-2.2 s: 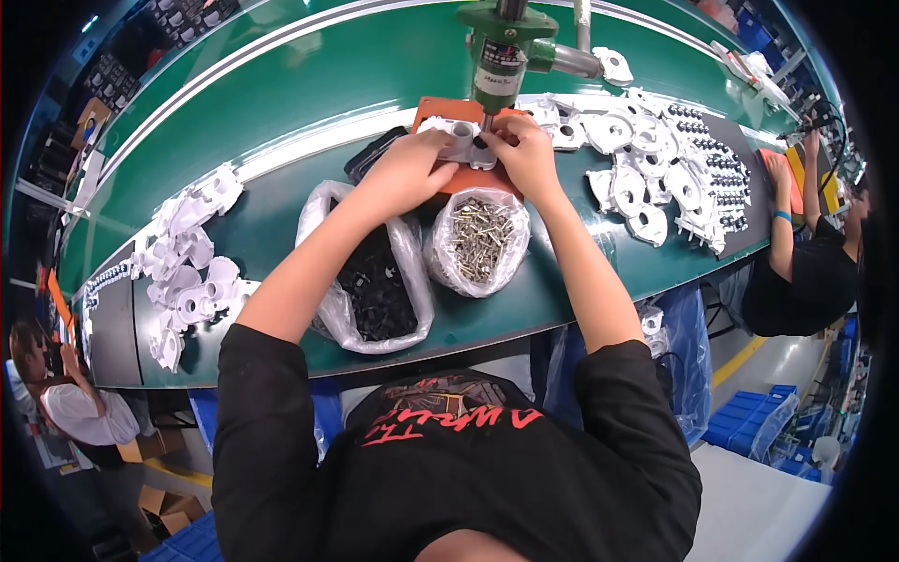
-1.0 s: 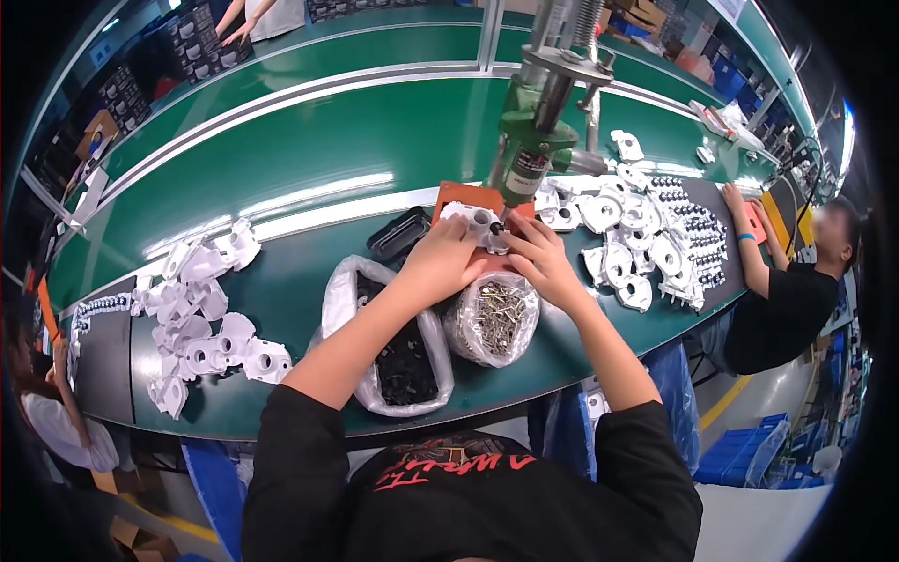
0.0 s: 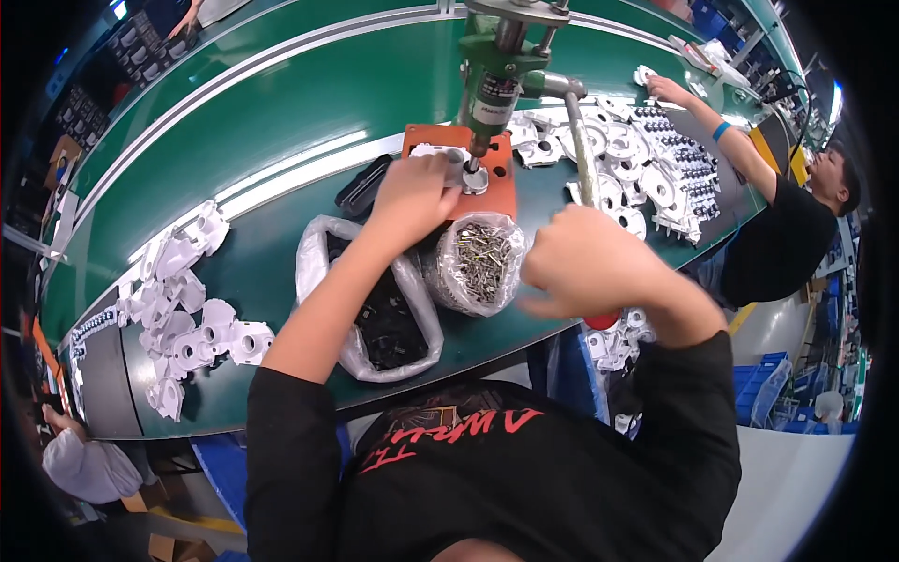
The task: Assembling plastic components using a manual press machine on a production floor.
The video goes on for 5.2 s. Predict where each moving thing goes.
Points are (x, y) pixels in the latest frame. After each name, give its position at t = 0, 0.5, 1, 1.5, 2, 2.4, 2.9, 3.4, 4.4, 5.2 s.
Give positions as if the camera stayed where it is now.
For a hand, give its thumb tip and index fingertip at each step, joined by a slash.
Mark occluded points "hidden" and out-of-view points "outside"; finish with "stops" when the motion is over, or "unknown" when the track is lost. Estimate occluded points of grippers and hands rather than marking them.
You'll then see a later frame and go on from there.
white plastic housing assembly: (452, 167) (451, 159) (312, 171) stops
metal press lever with red knob: (582, 155) (561, 51) stops
white plastic housing half with socket: (250, 341) (250, 341) (250, 341) (271, 339) (412, 296) (442, 305) (482, 274) (452, 158) (455, 156) (449, 169)
white plastic housing half with pegs: (583, 197) (583, 197) (591, 195) (592, 191) (488, 267) (459, 291) (503, 275) (460, 166) (461, 163) (451, 175)
left hand: (454, 188)/(442, 165) (439, 151)/(420, 129) (370, 163)/(345, 134) (267, 321)/(253, 318) (406, 309)/(393, 279) (456, 328)/(443, 293) (458, 296)/(472, 272) (450, 141)/(437, 132) (447, 172)/(449, 165) (388, 259)/(385, 247)
right hand: (548, 248)/(587, 231) (574, 4)/(545, 15) (592, 195)/(614, 183) (593, 183)/(609, 171) (507, 284)/(522, 211) (475, 307)/(457, 243) (523, 251)/(457, 260) (519, 246)/(513, 230) (474, 231)/(466, 219) (471, 226)/(468, 216)

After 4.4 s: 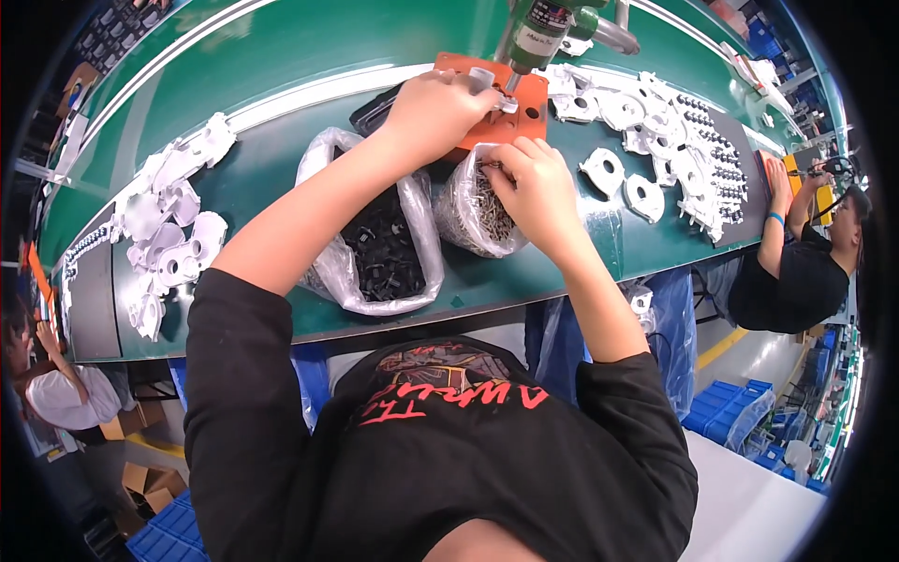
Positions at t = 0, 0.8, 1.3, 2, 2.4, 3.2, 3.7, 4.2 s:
small black plastic part: hidden hidden hidden hidden (372, 201) (499, 101) stops
small metal pin: hidden hidden (526, 144) (521, 148) (524, 148) (514, 95) (510, 93) (505, 101)
left hand: (473, 104)/(476, 97) (394, 184)/(393, 171) (396, 237)/(387, 225) (372, 249)/(378, 236) (371, 207)/(364, 202) (492, 97)/(492, 80) (505, 84)/(499, 82) (478, 128)/(476, 99)
right hand: (493, 169)/(487, 154) (491, 162)/(489, 151) (533, 136)/(528, 134) (528, 153)/(521, 147) (528, 149)/(530, 141) (524, 91)/(523, 86) (515, 89)/(516, 85) (513, 108)/(507, 96)

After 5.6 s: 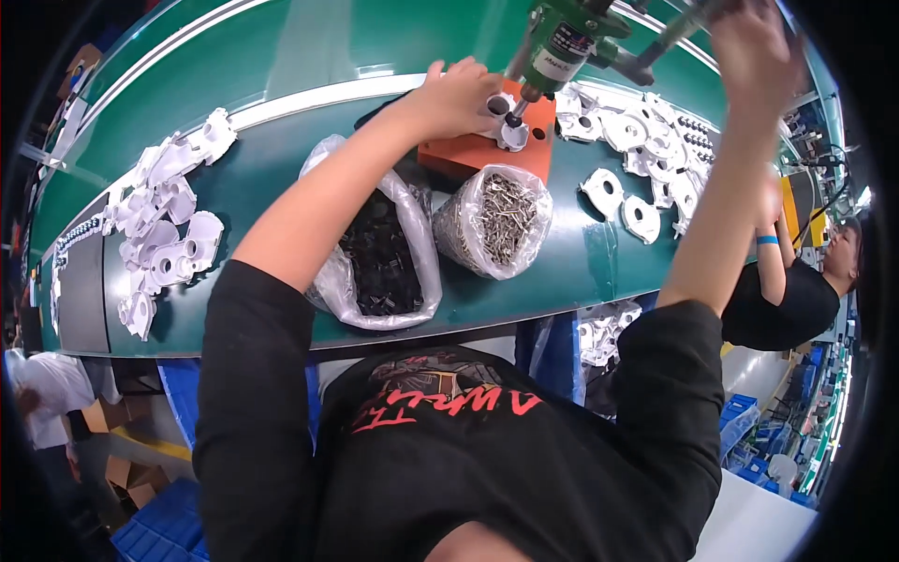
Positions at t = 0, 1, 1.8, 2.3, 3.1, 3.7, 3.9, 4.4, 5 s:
metal press lever with red knob: (681, 28) (640, 40) stops
white plastic housing half with socket: (499, 115) (697, 116) stops
white plastic housing half with pegs: (503, 125) (697, 121) stops
white plastic housing half with socket: (204, 239) (205, 241) (430, 290) (421, 281) (424, 217) (500, 107) (496, 108) (485, 116) (488, 116)
white plastic housing half with pegs: (603, 192) (579, 195) (447, 278) (442, 274) (439, 207) (504, 115) (500, 118) (490, 125) (493, 125)
left hand: (494, 122)/(495, 89) (194, 257)/(195, 240) (434, 240)/(462, 247) (438, 234)/(467, 235) (384, 217)/(393, 184) (475, 121)/(486, 113) (464, 116)/(483, 111) (455, 124)/(471, 118) (463, 127)/(481, 123)
right hand: (794, 48)/(752, 1) (568, 207)/(587, 177) (447, 351)/(435, 302) (448, 343)/(429, 291) (431, 276)/(414, 240) (505, 216)/(505, 200) (507, 214)/(509, 201) (509, 213)/(514, 204) (512, 214)/(517, 207)

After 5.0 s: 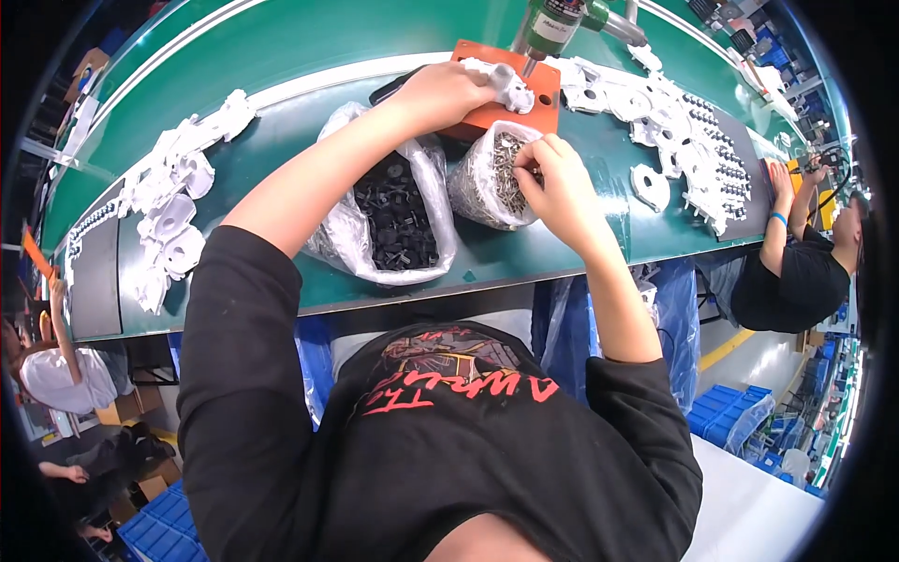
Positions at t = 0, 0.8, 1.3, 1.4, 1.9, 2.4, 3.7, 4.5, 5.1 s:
metal press lever with red knob: (632, 11) (632, 11) (632, 11) (632, 11) (632, 11) (632, 11) (632, 11) outside (713, 33)
small black plastic part: hidden hidden hidden (429, 93) (523, 76) (517, 84) stops
small metal pin: hidden (523, 149) (528, 135) (540, 131) (556, 94) (532, 80) hidden hidden hidden
left hand: (473, 95)/(490, 92) (394, 177)/(397, 165) (395, 154)/(386, 146) (418, 109)/(404, 105) (516, 73)/(510, 71) (519, 79)/(503, 65) (491, 105)/(490, 92) (501, 109)/(502, 90) (487, 107)/(490, 93)
right hand: (523, 171)/(527, 164) (535, 156)/(530, 146) (541, 147)/(534, 136) (546, 141)/(541, 132) (564, 93)/(563, 87) (539, 79)/(539, 75) (538, 109)/(523, 86) unknown

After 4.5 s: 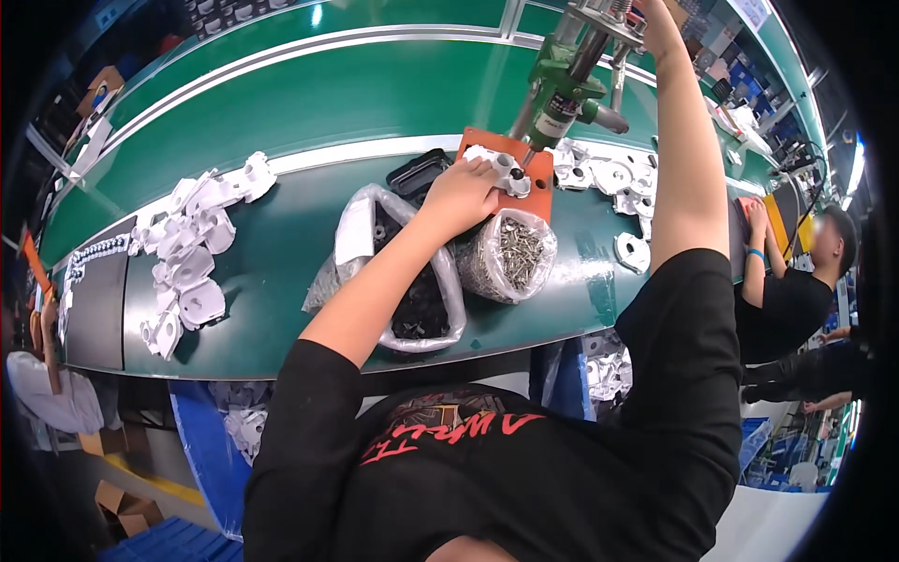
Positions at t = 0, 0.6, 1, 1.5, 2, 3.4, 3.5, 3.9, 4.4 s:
metal press lever with red knob: (622, 63) (679, 110) (667, 135) (612, 54) (594, 40) (585, 71) stops
white plastic housing half with socket: (497, 170) (500, 168) (495, 169) (494, 144) (316, 115) (394, 122) stops
white plastic housing half with pegs: (500, 177) (504, 177) (498, 177) (498, 152) (321, 122) (394, 129) stops
white plastic housing half with socket: (254, 176) (254, 176) (254, 176) (254, 176) (254, 176) (475, 258) (473, 261) (480, 278) (497, 253)
white plastic housing half with pegs: (632, 253) (632, 253) (632, 253) (632, 253) (632, 253) (499, 253) (496, 257) (497, 277) (520, 246)
left hand: (499, 192)/(500, 174) (487, 190)/(489, 177) (490, 175)/(477, 160) (486, 153)/(476, 127) (327, 113)/(308, 108) (453, 277)/(455, 247) (462, 284)/(462, 255) (465, 293)/(477, 271) (489, 294)/(480, 247)
right hand: outside (706, 92)/(701, 73) (726, 148)/(685, 150) (594, 54)/(597, 64) (570, 31)/(568, 35) (516, 288)/(528, 206) (504, 295)/(511, 213) (504, 291)/(499, 232) (546, 241)/(488, 223)

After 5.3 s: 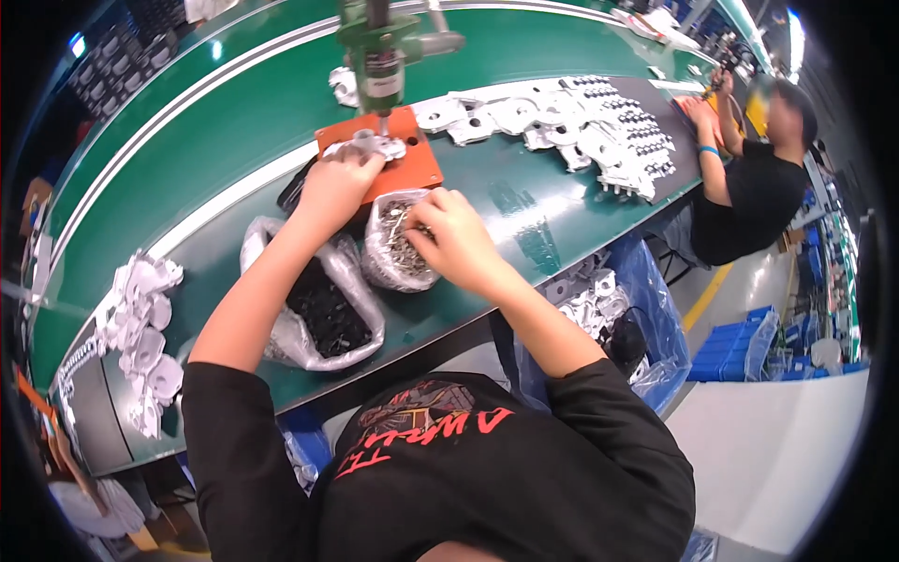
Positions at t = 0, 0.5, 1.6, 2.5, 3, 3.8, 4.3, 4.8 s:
small black plastic part: hidden hidden hidden (319, 144) (347, 145) (382, 147) stops
small metal pin: hidden hidden (429, 208) (429, 206) (449, 154) (389, 135) stops
left hand: (362, 168)/(369, 158) (357, 181)/(361, 163) (307, 292)/(304, 280) (318, 147)/(312, 152) (371, 111)/(370, 108) (375, 131)/(364, 132) (372, 183)/(361, 168) (377, 181)/(367, 169)
right hand: (413, 231)/(416, 223) (418, 224)/(419, 215) (434, 213)/(433, 205) (434, 211)/(432, 204) (451, 161)/(448, 153) (394, 130)/(394, 124) (391, 139)/(390, 134) (398, 141)/(395, 135)

